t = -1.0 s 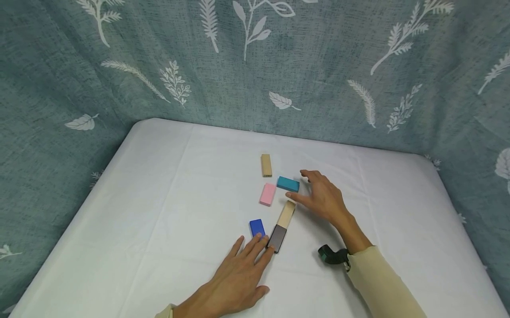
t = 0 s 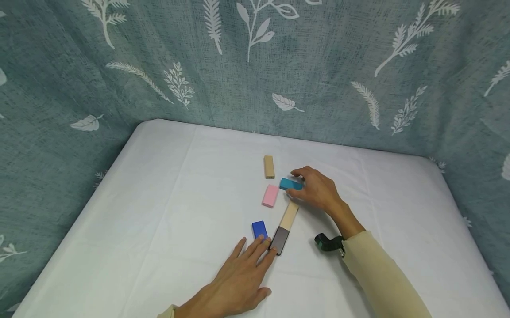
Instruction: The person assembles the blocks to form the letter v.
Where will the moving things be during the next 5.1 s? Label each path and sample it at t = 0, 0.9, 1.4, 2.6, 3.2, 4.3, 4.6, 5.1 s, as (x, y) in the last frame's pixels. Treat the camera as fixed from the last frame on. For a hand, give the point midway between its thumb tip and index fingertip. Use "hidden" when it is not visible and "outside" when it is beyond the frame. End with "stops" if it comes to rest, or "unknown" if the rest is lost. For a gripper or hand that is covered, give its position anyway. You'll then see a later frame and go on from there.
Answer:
teal block: (291, 185) (292, 184) (296, 184) (302, 186) (300, 190) (297, 194) stops
right hand: (294, 182) (295, 183) (299, 183) (302, 182) (303, 182) (303, 187) stops

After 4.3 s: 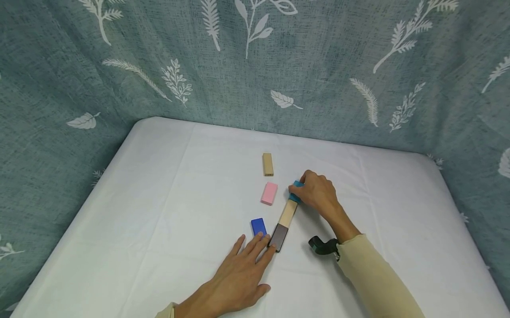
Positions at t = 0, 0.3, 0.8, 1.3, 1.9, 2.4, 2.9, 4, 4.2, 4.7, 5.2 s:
right hand: (301, 185) (301, 186) (302, 186) (302, 186) (303, 184) (302, 184) (298, 197) unknown

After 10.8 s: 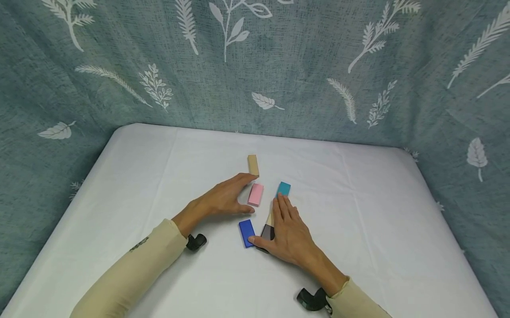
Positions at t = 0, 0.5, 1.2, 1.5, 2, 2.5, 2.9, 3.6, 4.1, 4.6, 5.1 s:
pink block: (256, 194) (256, 194) (256, 194) (256, 194) (256, 195) (256, 196) (256, 195) (254, 195) (252, 194) (250, 193) (246, 197)

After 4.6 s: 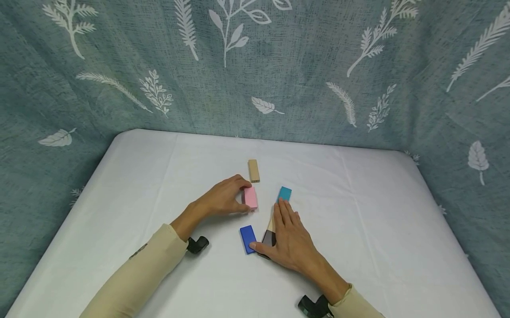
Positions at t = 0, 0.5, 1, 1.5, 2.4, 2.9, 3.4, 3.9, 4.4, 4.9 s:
pink block: (250, 197) (246, 201) (242, 205) (243, 211) (241, 214) stops

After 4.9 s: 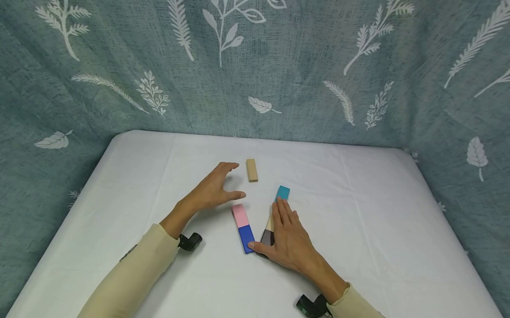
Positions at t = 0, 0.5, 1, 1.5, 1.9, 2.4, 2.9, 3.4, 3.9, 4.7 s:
left hand: (248, 179) (250, 169) (250, 158) (253, 158) (255, 161) (257, 164) (260, 167) (260, 169) (259, 169) (256, 168)

